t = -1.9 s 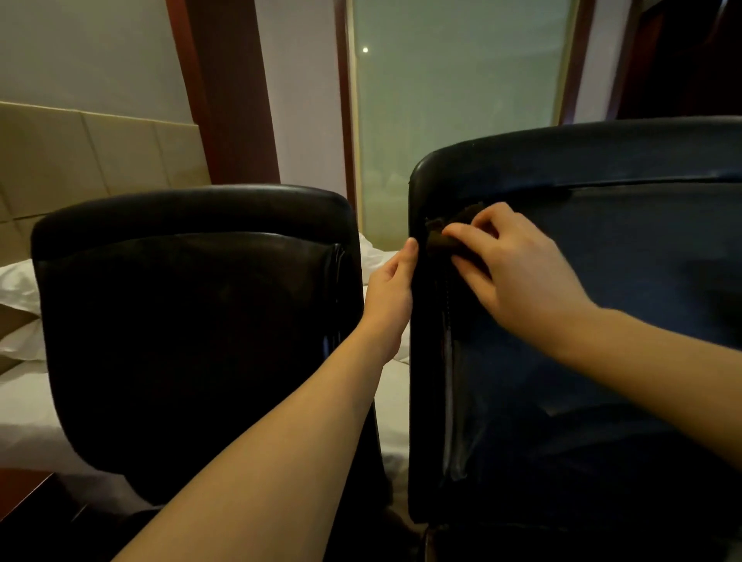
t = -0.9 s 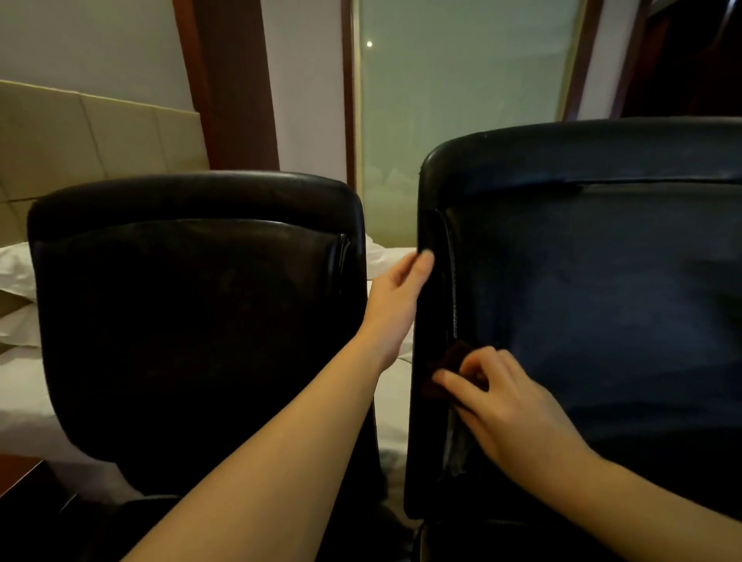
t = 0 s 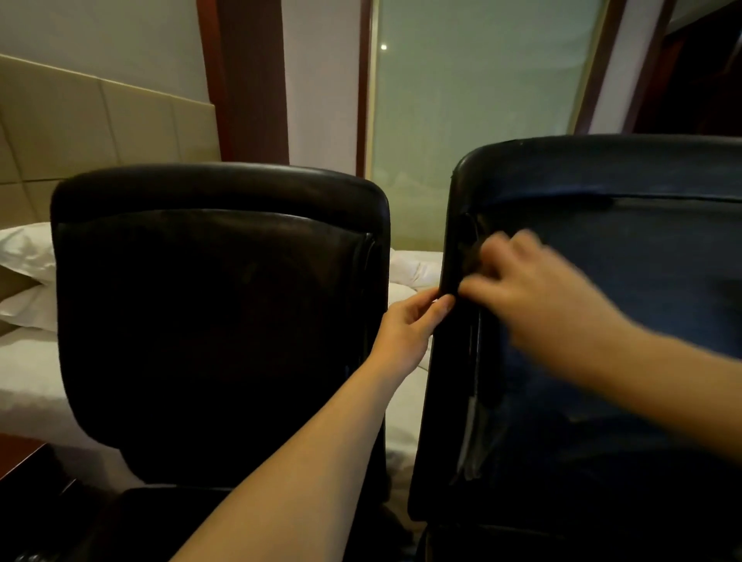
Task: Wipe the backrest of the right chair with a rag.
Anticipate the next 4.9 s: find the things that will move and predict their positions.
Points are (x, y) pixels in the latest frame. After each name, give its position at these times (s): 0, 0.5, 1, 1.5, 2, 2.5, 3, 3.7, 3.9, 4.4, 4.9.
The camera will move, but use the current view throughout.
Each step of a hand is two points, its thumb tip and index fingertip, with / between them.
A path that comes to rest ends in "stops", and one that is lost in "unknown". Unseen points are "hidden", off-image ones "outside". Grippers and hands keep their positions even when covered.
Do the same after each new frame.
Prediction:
dark brown rag: (473, 264) (477, 324) (459, 427) (496, 269) (457, 446) (502, 427) (493, 534) (459, 505) (453, 522) (451, 518) (438, 486)
left hand: (441, 304)/(451, 293) (446, 301)/(457, 293) (445, 301)/(455, 295) (449, 302)/(453, 294) (444, 302)/(451, 296) (487, 388)/(454, 339) (482, 383)/(450, 338) stops
right hand: (518, 306)/(481, 281) (512, 370)/(467, 327) (491, 461)/(465, 415) (512, 296)/(509, 255) (486, 474)/(468, 431) (510, 458)/(509, 415) outside/(493, 531) (448, 501)/(456, 493) (454, 510)/(446, 511) (452, 499)/(444, 489) (446, 471)/(440, 465)

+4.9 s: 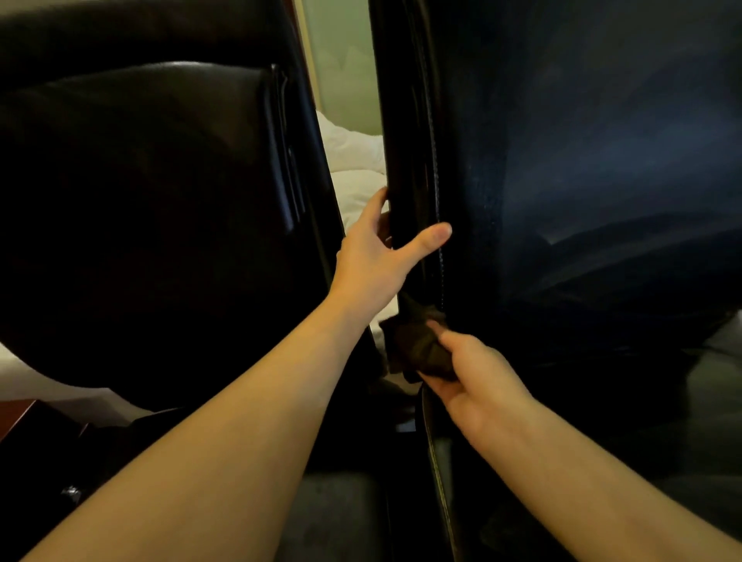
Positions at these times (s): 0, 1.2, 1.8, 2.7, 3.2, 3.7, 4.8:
dark brown rag: (415, 342) (621, 80) outside outside outside outside outside
left hand: (448, 227)/(402, 186) outside outside outside outside outside outside
right hand: (422, 326)/(414, 322) (600, 104)/(617, 54) outside outside outside outside outside

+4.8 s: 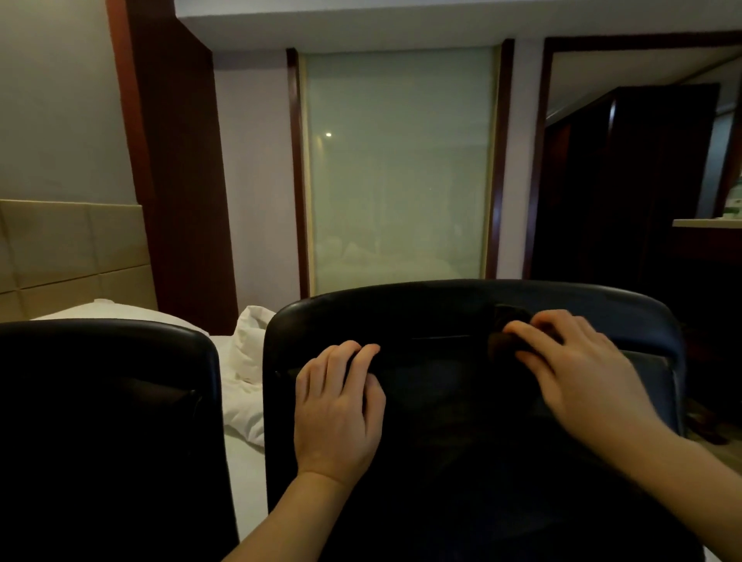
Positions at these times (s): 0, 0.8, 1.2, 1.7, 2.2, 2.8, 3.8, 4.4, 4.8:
dark brown rag: (508, 331) (562, 335) (428, 328) (531, 335) (490, 292) (532, 298) (568, 298) (590, 307) (642, 324)
left hand: (369, 372)/(368, 347) (364, 371)/(362, 352) (361, 370)/(362, 351) (407, 370)/(405, 347) (464, 367)/(454, 341) (464, 366)/(460, 338) stops
right hand: (524, 366)/(516, 326) (560, 355)/(567, 325) (417, 344)/(419, 316) (527, 360)/(533, 327) (491, 317)/(493, 282) (527, 318)/(528, 288) (579, 316)/(568, 285) (602, 325)/(591, 291) (627, 340)/(637, 304)

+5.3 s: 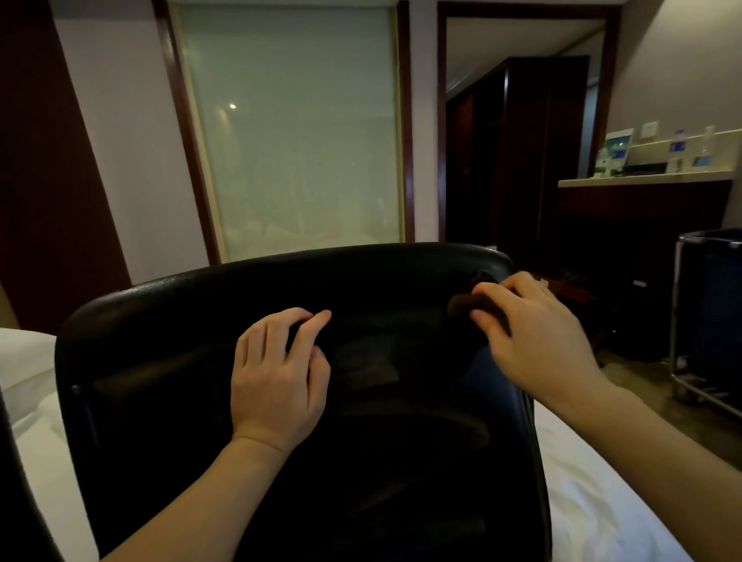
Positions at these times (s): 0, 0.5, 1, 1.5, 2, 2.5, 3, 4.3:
dark brown rag: (474, 301) (503, 311) (517, 334) (514, 344) (518, 322) (518, 331) (534, 429) (465, 327)
left hand: (312, 342)/(314, 313) (311, 340)/(314, 311) (340, 317)/(340, 304) (434, 338)/(441, 310) (433, 339)/(438, 309) (433, 341)/(439, 307) (431, 341)/(437, 308) (333, 347)/(347, 313)
right hand: (475, 312)/(472, 285) (504, 325)/(508, 293) (511, 347)/(513, 314) (516, 362)/(514, 328) (519, 335)/(520, 304) (518, 348)/(516, 318) (534, 452)/(523, 414) (466, 350)/(470, 316)

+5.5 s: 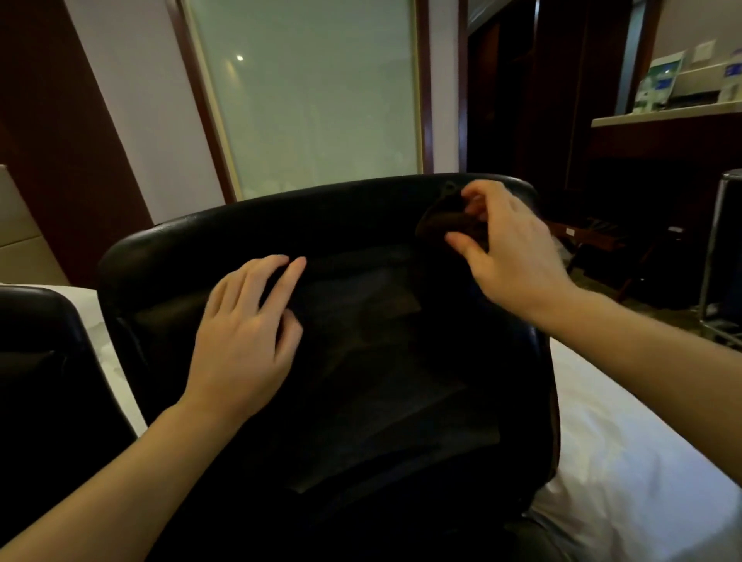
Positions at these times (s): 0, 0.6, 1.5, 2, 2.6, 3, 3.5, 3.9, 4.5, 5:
dark brown rag: (450, 218) (390, 344) (363, 264) (356, 265) (347, 357) (337, 233) (327, 355) (301, 334) (280, 232) (252, 339)
left hand: (286, 306)/(288, 259) (283, 312)/(285, 265) (284, 312)/(289, 268) (284, 306)/(290, 266) (260, 314)/(271, 275) (256, 313)/(270, 274) (257, 312)/(271, 273) (256, 312)/(267, 274) (162, 345)/(146, 297) (159, 347)/(153, 305)
right hand: (451, 233)/(462, 190) (405, 366)/(394, 331) (373, 291)/(374, 257) (361, 284)/(361, 243) (355, 379)/(348, 346) (345, 243)/(347, 210) (342, 373)/(331, 343) (313, 352)/(307, 322) (286, 247)/(293, 207) (267, 357)/(258, 328)

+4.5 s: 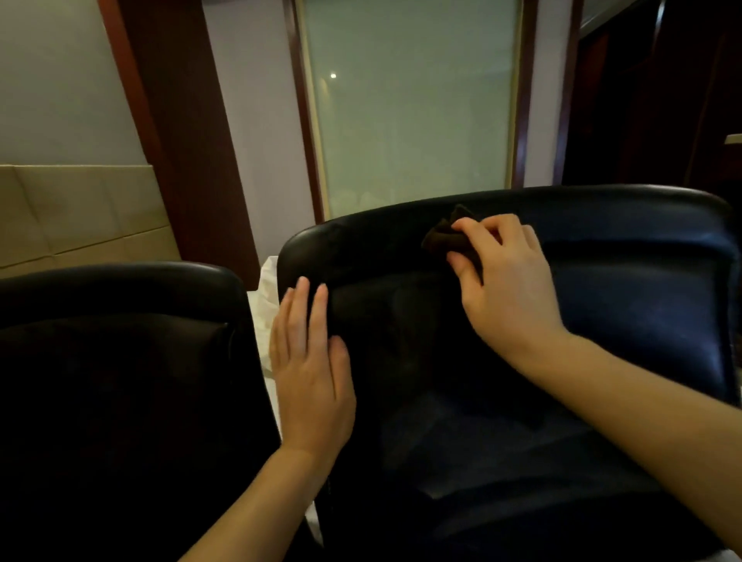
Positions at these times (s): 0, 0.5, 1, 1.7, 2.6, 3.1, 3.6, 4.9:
dark brown rag: (449, 234) (412, 336) (393, 393) (384, 393) (452, 385) (423, 459) (540, 339) (540, 490)
left hand: (331, 330)/(318, 284) (326, 332)/(319, 293) (326, 336)/(321, 295) (322, 337)/(319, 295) (373, 385)/(302, 342) (383, 420)/(301, 386) (378, 422)/(304, 390) (497, 406)/(502, 356)
right hand: (455, 249)/(464, 210) (427, 357)/(418, 327) (405, 422)/(394, 382) (389, 416)/(389, 379) (460, 411)/(459, 374) (433, 479)/(431, 446) (545, 364)/(555, 328) (554, 509)/(544, 471)

